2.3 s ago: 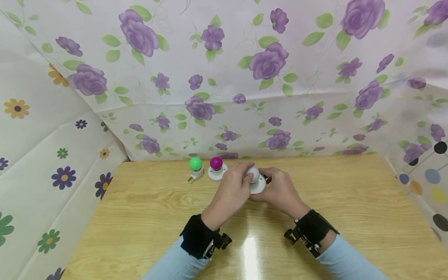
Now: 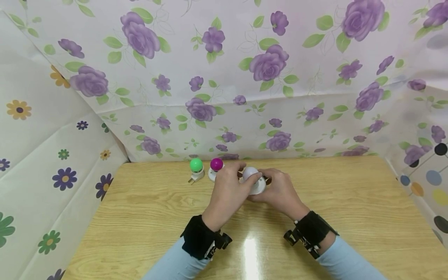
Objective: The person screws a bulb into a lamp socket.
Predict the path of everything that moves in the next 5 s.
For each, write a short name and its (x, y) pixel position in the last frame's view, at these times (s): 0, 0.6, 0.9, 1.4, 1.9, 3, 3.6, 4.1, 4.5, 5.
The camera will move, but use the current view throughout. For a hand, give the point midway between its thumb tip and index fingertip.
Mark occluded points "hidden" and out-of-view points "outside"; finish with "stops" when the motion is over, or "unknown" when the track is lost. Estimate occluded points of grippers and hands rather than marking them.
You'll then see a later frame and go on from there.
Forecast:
left hand: (252, 171) (252, 173) (252, 172) (252, 172) (254, 171) (253, 174) (253, 174) (255, 175) (244, 172) (248, 184)

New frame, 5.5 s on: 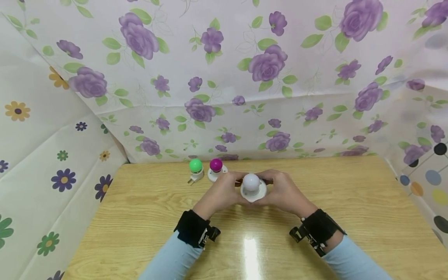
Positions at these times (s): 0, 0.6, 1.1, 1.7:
white light bulb: (251, 183) (252, 185) (244, 171) (244, 165)
white round lamp socket: (253, 190) (253, 191) (246, 178) (247, 172)
left hand: (252, 190) (252, 192) (246, 179) (245, 173)
right hand: (248, 191) (248, 192) (257, 177) (262, 175)

